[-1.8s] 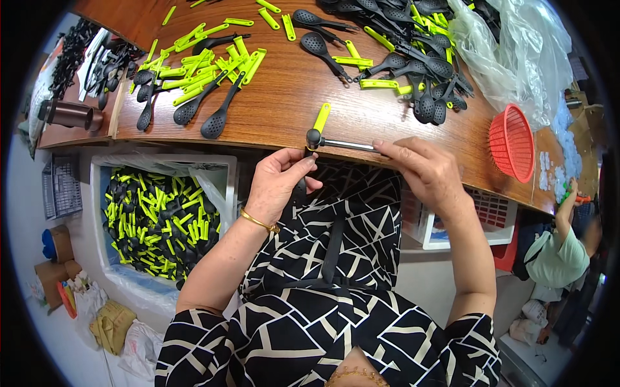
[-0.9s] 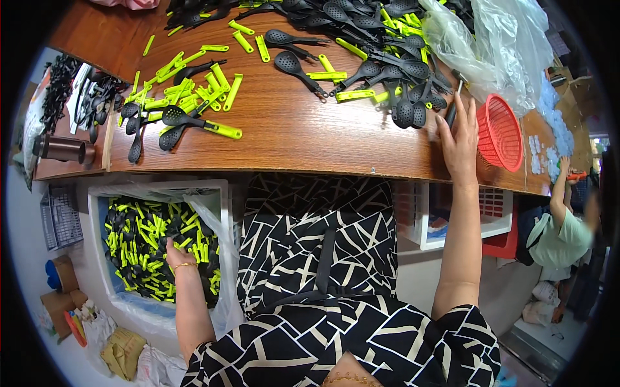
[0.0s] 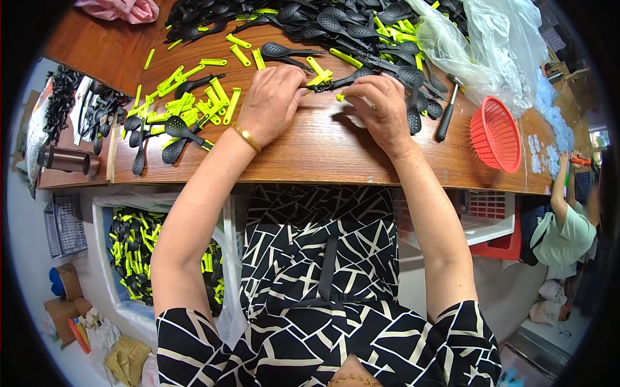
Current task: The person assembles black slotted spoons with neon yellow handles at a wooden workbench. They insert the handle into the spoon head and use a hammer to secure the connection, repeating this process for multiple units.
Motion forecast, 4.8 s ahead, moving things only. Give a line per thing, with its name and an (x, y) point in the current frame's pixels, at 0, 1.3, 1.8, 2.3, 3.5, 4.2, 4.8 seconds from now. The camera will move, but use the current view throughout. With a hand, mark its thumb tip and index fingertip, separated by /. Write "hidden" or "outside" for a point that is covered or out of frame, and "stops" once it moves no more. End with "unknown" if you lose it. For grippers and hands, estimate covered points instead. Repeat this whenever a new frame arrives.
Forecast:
small hammer with black grip: (449, 108) (449, 108) (449, 108) (449, 108) (449, 108) (448, 114) (372, 173)
black slotted spoon head: (302, 86) (307, 143) (307, 217) (306, 219) (301, 216) (304, 219) (306, 219)
neon yellow handle piece: (355, 99) (333, 128) (313, 158) (317, 161) (311, 162) (318, 163) (316, 160)
neon yellow handle piece: (320, 78) (320, 78) (320, 78) (318, 72) (315, 160) stops
left hand: (302, 91)/(303, 84) (317, 147)/(323, 133) (311, 193)/(318, 189) (313, 190)/(320, 190) (305, 180)/(313, 189) (312, 190)/(321, 190) (314, 187)/(322, 188)
right hand: (350, 99)/(348, 91) (343, 130)/(336, 119) (327, 177)/(318, 171) (328, 83)/(326, 65) (317, 171)/(316, 142) (452, 133)/(448, 118) (399, 191)/(389, 173)

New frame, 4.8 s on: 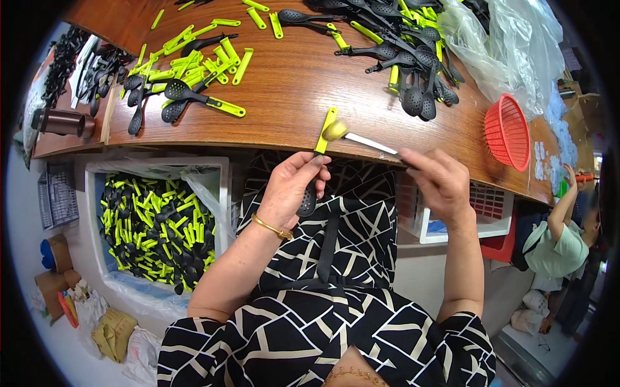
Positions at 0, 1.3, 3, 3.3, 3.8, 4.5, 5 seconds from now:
small hammer with black grip: (386, 149) (430, 91) (459, 90) stops
black slotted spoon head: (309, 192) (286, 186) hidden hidden hidden hidden hidden
neon yellow handle piece: (325, 132) (294, 140) hidden hidden hidden hidden hidden
neon yellow handle piece: (326, 130) (294, 138) hidden hidden hidden hidden hidden
black slotted spoon head: hidden hidden (296, 96) (288, 111) (311, 111) (322, 122) (326, 131)
neon yellow handle piece: hidden hidden (312, 84) (306, 86) (372, 93) (371, 110) (343, 126)
black slotted spoon head: hidden hidden (357, 100) (362, 102) (370, 106) stops
left hand: (321, 158)/(329, 161) (302, 166)/(307, 167) (319, 119)/(331, 102) (304, 128)/(315, 112) (316, 112)/(313, 106) (338, 119)/(338, 111) (327, 135)/(328, 125)
right hand: (409, 172)/(403, 151) (441, 131)/(440, 110) (352, 127)/(349, 118) (316, 85)/(313, 69) (373, 76)/(369, 62) (368, 118)/(365, 106) (352, 131)/(345, 118)

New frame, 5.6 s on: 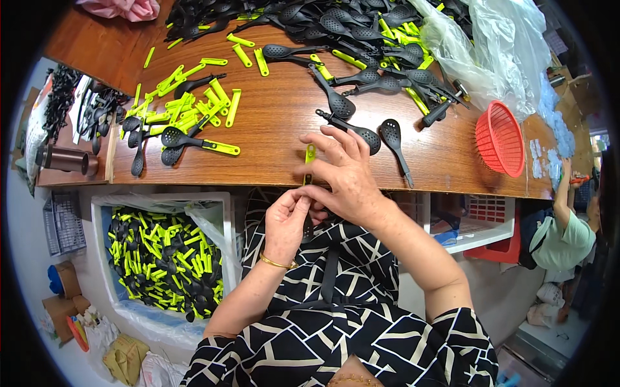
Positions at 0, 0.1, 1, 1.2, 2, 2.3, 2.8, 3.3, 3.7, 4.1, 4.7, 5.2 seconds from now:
black slotted spoon head: (307, 215) (308, 218) (308, 227) (304, 228) (305, 221) (302, 222) (302, 224) (302, 223) (295, 226) (284, 227) (240, 234) (200, 293)
neon yellow handle piece: (309, 163) (309, 166) (313, 170) (308, 170) (324, 172) (320, 195) (301, 167) (304, 164) (298, 166) (294, 181) (240, 195) hidden
neon yellow handle piece: (418, 101) (418, 101) (418, 101) (416, 104) (319, 196) (316, 197) (297, 167) (305, 163) (300, 166) (294, 182) (242, 193) hidden
black slotted spoon head: (393, 142) (393, 142) (393, 142) (393, 142) (393, 142) (393, 142) (393, 142) (396, 145) (371, 110) (371, 119) stops
left hand: (306, 194)/(315, 196) (307, 195)/(315, 194) (312, 201)/(312, 184) (310, 199)/(309, 182) (318, 207)/(320, 187) (319, 204)/(322, 195) (302, 191)/(317, 193) (300, 185)/(316, 194) (296, 188)/(307, 190) (289, 202)/(292, 198) (243, 216)/(246, 213) (218, 279)/(213, 278)
right hand: (308, 193)/(299, 169) (304, 190)/(296, 153) (414, 98)/(422, 92) (408, 108)/(419, 103) (337, 186)/(333, 178) (331, 190)/(327, 183) (308, 189)/(315, 166) (402, 167)/(413, 151) (384, 131)/(385, 117) (379, 160)/(377, 153) (438, 113)/(438, 106) (448, 111)/(450, 108)

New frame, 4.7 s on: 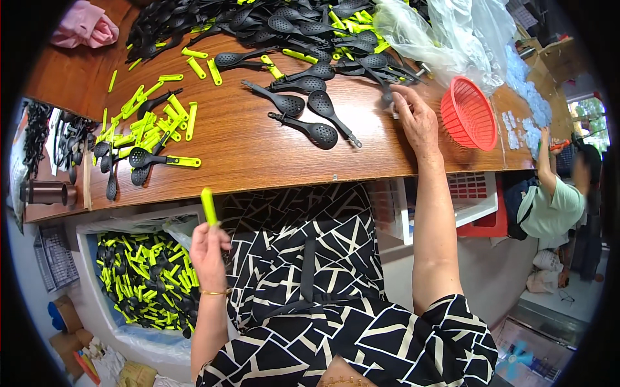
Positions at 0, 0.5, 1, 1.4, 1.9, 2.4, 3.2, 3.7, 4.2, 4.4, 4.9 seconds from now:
small hammer with black grip: (404, 91) (411, 85) (424, 84) (398, 88) (380, 91) (373, 83) stops
black slotted spoon head: (215, 247) (193, 311) hidden hidden hidden hidden hidden hidden hidden hidden hidden
black slotted spoon with yellow handle: (163, 160) (163, 160) (163, 160) (163, 160) (172, 156) (230, 154) (231, 139) (194, 110) stops
black slotted spoon head: (313, 132) (313, 132) (313, 132) (313, 132) (313, 132) (313, 132) (313, 132) (313, 132) (290, 134) (281, 137) (264, 152)
neon yellow handle piece: hidden hidden hidden hidden hidden hidden (300, 47) (327, 125) (309, 123) (298, 144) (302, 111)
left hand: (215, 228)/(218, 225) (207, 295)/(202, 294) (184, 286)/(181, 283) (162, 180)/(160, 164) (172, 162)/(171, 149) (237, 158)/(233, 152) (230, 142)/(229, 128) (208, 137)/(196, 119) (284, 150)/(279, 139) (271, 136)/(280, 129) (268, 145)/(272, 130)
right hand: (394, 95)/(393, 88) (407, 92)/(409, 89) (434, 90)/(428, 77) (407, 110)/(404, 93) (395, 113)/(390, 98) (340, 70)/(347, 65) (303, 63)/(307, 49) (325, 138)/(324, 118) (292, 142)/(312, 134) (273, 150)/(282, 142) (297, 114)/(289, 108)

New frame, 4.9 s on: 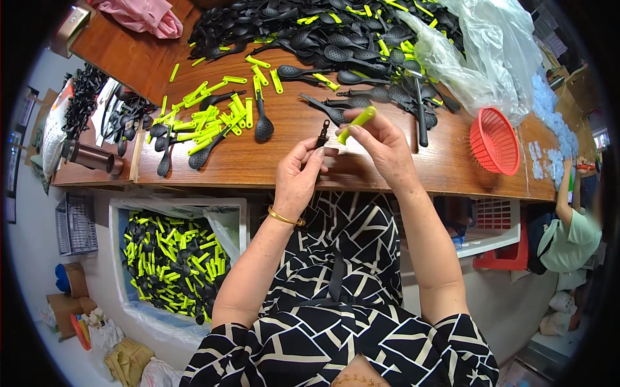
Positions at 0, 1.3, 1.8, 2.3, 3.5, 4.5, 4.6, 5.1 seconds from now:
black slotted spoon with yellow handle: (261, 108) (261, 108) (261, 108) (261, 108) (261, 108) (261, 110) (261, 110) (279, 132)
black slotted spoon head: (319, 155) (319, 178) (313, 141) (314, 144) (312, 138) (252, 183) (242, 194) hidden
neon yellow handle piece: (356, 125) (342, 140) (322, 91) (326, 93) (333, 112) (242, 132) (236, 143) (237, 278)
neon yellow handle piece: hidden hidden hidden (366, 66) (338, 101) (242, 131) (236, 141) (237, 277)
left hand: (323, 149)/(327, 138) (313, 155)/(335, 157) (322, 111)/(328, 107) (323, 114)/(330, 108) (332, 124)/(336, 116) (246, 151)/(250, 146) (238, 162)/(241, 155) (236, 285)/(236, 285)
right hand: (351, 126)/(345, 120) (333, 158)/(328, 130) (382, 53)/(385, 42) (366, 69)/(367, 64) (337, 110)/(324, 90) (281, 107)/(264, 103) (275, 105)/(258, 102) (292, 124)/(275, 121)

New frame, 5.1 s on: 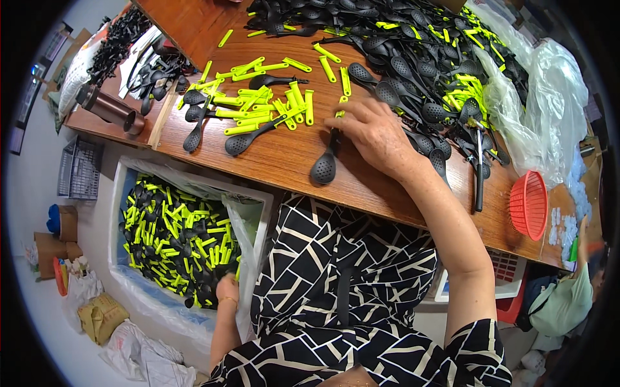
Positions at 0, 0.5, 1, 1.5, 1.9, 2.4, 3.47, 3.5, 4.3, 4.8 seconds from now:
black slotted spoon with yellow handle: (334, 138) (314, 192) (309, 165) (318, 124) (329, 134) (333, 144) (323, 130) (325, 129) (331, 137) (334, 138)
bunch of black slotted spoon heads: (383, 46) (383, 46) (383, 46) (400, 59) (383, 63) (343, 17) (343, 47) (347, 45) (355, 22) (359, 41)
neon yellow handle piece: hidden hidden hidden hidden hidden hidden (283, 35) (283, 35) (283, 35) (275, 51)
left hand: (235, 278)/(235, 278) (253, 203)/(261, 192) (307, 173)/(306, 153) (320, 127)/(317, 117) (332, 140)/(329, 131) (334, 148)/(331, 138) (329, 134)/(325, 124) (330, 133)/(326, 124) (334, 141)/(331, 130) (335, 142)/(331, 132)
right hand: (352, 134)/(334, 125) (332, 182)/(314, 176) (349, 96)/(344, 78) (396, 75)/(403, 56) (387, 71)/(398, 66) (339, 37)/(334, 21) (385, 52)/(369, 39) (389, 48)/(375, 35) (316, 27)/(322, 22) (287, 47)/(284, 44)

